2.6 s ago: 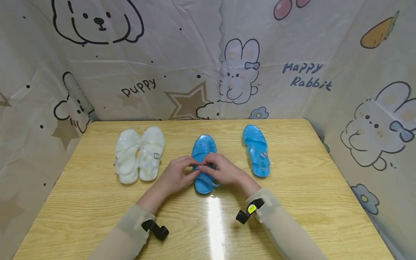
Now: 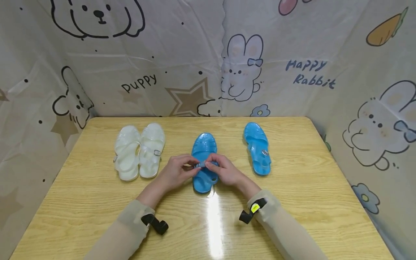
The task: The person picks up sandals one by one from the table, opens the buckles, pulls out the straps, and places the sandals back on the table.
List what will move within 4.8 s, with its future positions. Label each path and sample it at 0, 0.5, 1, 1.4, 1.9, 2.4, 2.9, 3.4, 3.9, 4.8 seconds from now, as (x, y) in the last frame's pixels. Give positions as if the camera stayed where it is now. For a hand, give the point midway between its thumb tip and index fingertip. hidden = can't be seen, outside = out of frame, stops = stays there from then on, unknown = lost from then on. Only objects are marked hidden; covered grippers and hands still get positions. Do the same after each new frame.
blue jelly sandal: (203, 162) (204, 162) (204, 163) (203, 163) (204, 163) (212, 158) (222, 154) (229, 151) (234, 149) (235, 149)
left hand: (201, 166) (200, 166) (199, 165) (196, 166) (196, 169) (205, 164) (215, 159) (223, 156) (229, 155) (205, 154)
right hand: (204, 164) (202, 164) (206, 162) (212, 157) (221, 156) (231, 152) (238, 147) (247, 143) (254, 142) (235, 143)

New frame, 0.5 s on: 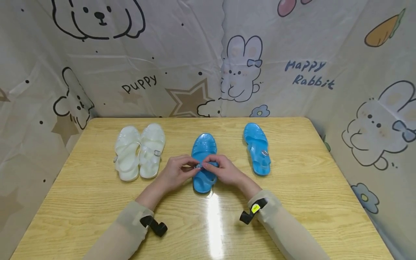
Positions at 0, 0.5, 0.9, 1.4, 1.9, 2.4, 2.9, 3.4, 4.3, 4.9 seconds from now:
blue jelly sandal: (203, 162) (203, 163) (203, 163) (204, 163) (212, 158) (222, 154) (228, 151) (234, 149) stops
left hand: (200, 166) (199, 165) (195, 166) (196, 169) (205, 164) (215, 160) (223, 156) (229, 155) (205, 154) (157, 141)
right hand: (202, 164) (206, 162) (212, 157) (220, 156) (231, 152) (238, 147) (246, 143) (253, 143) (235, 143) (190, 157)

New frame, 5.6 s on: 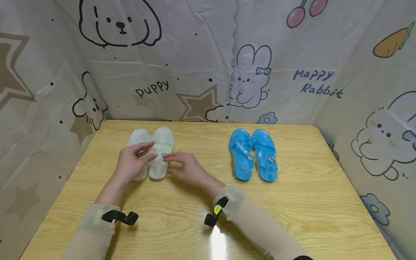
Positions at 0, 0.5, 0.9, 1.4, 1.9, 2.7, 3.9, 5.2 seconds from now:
white jelly sandal: (161, 153) (160, 153) (161, 153) (168, 153) (181, 155) (199, 163) (200, 167) (200, 167)
left hand: (157, 149) (156, 147) (159, 146) (169, 145) (183, 149) (201, 157) (209, 172) (207, 171)
right hand: (167, 165) (162, 166) (161, 166) (172, 167) (185, 169) (203, 178) (210, 171) (209, 169)

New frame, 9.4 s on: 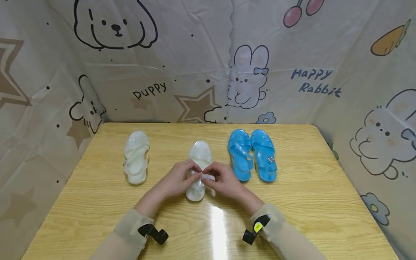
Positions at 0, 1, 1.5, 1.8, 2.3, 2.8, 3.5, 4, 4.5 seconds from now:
white jelly sandal: (198, 170) (198, 172) (198, 173) (199, 174) (198, 174) (198, 174) (198, 174) (200, 171) (206, 163)
left hand: (202, 173) (198, 174) (193, 172) (197, 172) (198, 175) (190, 171) (189, 176) (199, 183) (204, 175)
right hand: (201, 175) (198, 177) (203, 176) (202, 176) (201, 177) (203, 176) (200, 176) (204, 172) (211, 164)

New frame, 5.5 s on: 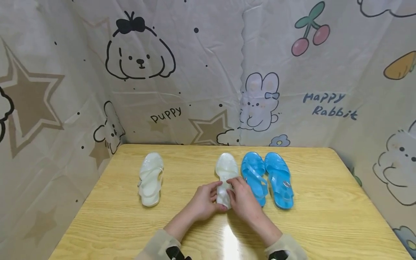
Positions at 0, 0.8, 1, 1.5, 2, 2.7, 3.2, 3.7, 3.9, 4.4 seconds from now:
white jelly sandal: (151, 179) (151, 179) (151, 179) (151, 179) (151, 179) (151, 178) (153, 178) (162, 179) (167, 179) (178, 180)
left hand: (225, 192) (206, 182) (194, 177) (161, 169) (144, 171) (144, 175) (146, 175) (156, 176) (161, 176) (173, 178)
right hand: (226, 185) (219, 177) (208, 178) (186, 184) (166, 187) (158, 185) (160, 186) (172, 188) (177, 188) (189, 189)

